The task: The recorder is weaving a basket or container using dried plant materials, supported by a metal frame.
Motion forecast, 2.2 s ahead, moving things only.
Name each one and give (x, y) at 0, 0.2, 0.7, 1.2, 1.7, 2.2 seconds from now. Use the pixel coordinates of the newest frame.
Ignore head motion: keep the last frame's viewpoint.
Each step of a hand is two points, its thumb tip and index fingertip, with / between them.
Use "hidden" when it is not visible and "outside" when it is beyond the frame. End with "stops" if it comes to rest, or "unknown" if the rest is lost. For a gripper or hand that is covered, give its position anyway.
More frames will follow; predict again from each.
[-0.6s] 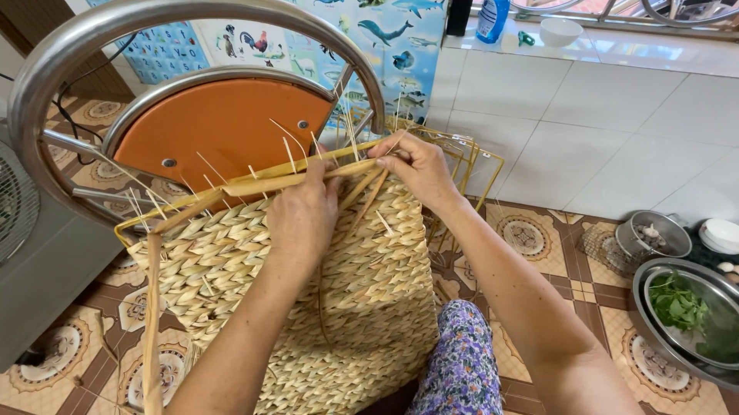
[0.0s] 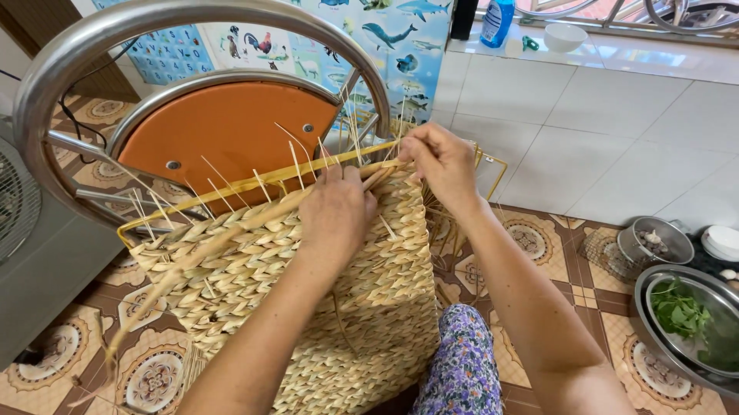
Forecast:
long pale dried plant strand: (231, 233) (225, 244) (206, 241) (270, 262) (233, 246) (158, 228)
shorter brown dried plant strand: (336, 304) (284, 290) (338, 77) hidden hidden hidden
left hand: (367, 196)/(350, 185) (353, 182)/(343, 181) (355, 163)/(356, 140) (350, 183)/(359, 165) (343, 205)/(353, 156) (329, 175)/(322, 165)
right hand: (398, 151)/(397, 145) (374, 182)/(365, 160) (375, 154)/(375, 144) (367, 161)/(360, 155) (368, 153)/(365, 143) (352, 173)/(347, 160)

